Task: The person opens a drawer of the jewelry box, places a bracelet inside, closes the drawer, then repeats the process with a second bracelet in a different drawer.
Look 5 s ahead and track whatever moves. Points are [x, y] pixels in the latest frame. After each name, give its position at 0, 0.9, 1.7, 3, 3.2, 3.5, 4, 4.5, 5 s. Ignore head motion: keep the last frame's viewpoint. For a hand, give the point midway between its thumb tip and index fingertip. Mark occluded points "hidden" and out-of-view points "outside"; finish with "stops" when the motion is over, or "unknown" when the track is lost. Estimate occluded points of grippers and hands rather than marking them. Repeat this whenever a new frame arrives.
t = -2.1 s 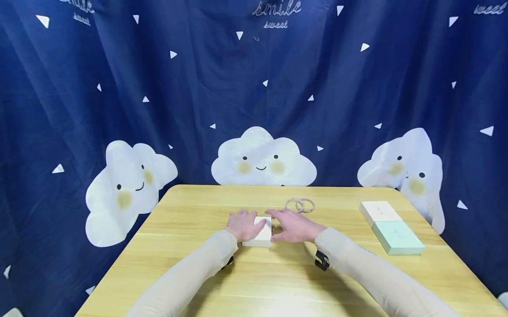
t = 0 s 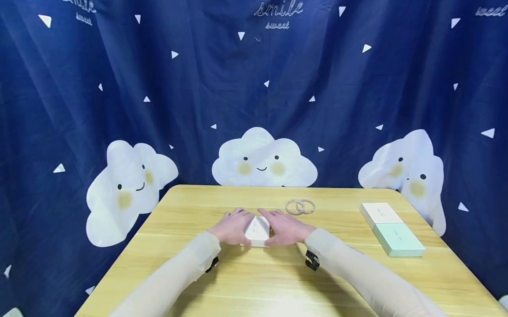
white jewelry box with drawer: [256, 232] [234, 230] [226, 229] stops
left hand: [252, 232] [228, 230] [221, 230] [225, 224] [228, 215] [233, 210] [238, 209] stops
right hand: [260, 227] [236, 226] [228, 225] [229, 226] [233, 226] [242, 226] [256, 226] [259, 227] [262, 229]

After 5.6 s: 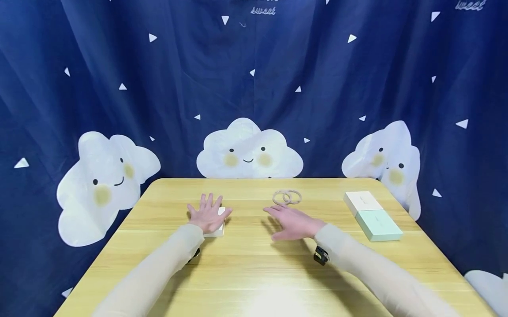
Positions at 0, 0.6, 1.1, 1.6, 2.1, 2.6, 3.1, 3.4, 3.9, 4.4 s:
right hand: [266, 224] [298, 221] [326, 220] [347, 218] [359, 222] [364, 224] [367, 226] stops

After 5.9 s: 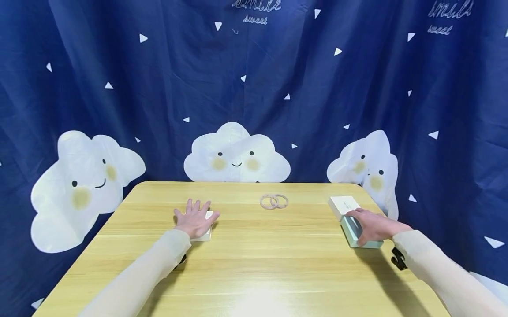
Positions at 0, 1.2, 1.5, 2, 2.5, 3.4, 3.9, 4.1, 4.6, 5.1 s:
mint green jewelry box with drawer: [362, 230] [347, 226] [337, 224] [319, 220] [306, 219] [288, 219] [277, 220] [274, 220] [269, 219] [262, 220]
right hand: [352, 232] [334, 228] [326, 225] [309, 221] [295, 221] [276, 220] [265, 220] [262, 220] [256, 220] [249, 221]

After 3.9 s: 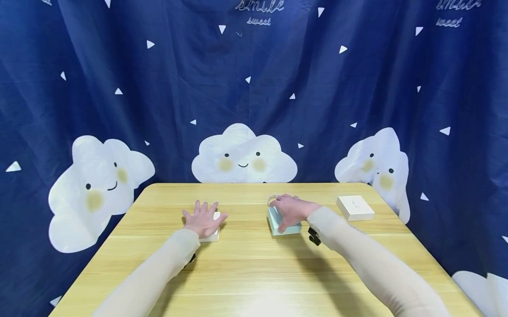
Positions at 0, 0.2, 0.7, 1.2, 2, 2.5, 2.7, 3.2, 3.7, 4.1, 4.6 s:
mint green jewelry box with drawer: [284, 219] [281, 220] [275, 219] [269, 220] [265, 221] stops
right hand: [272, 220] [269, 220] [263, 220] [256, 221] [252, 221] [250, 222] [250, 222] [251, 222] [251, 222] [254, 220] [265, 219]

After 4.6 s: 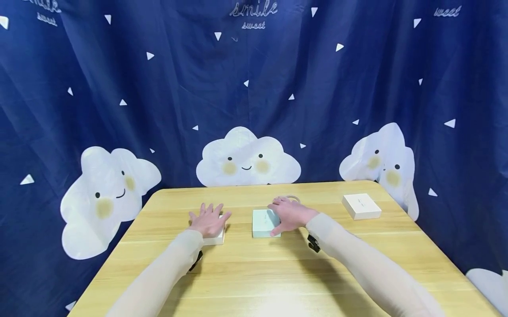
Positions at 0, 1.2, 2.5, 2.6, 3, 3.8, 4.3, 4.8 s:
left hand: [224, 208] [267, 207] stops
right hand: [267, 221] [282, 223] [285, 223] [284, 223] [280, 224] stops

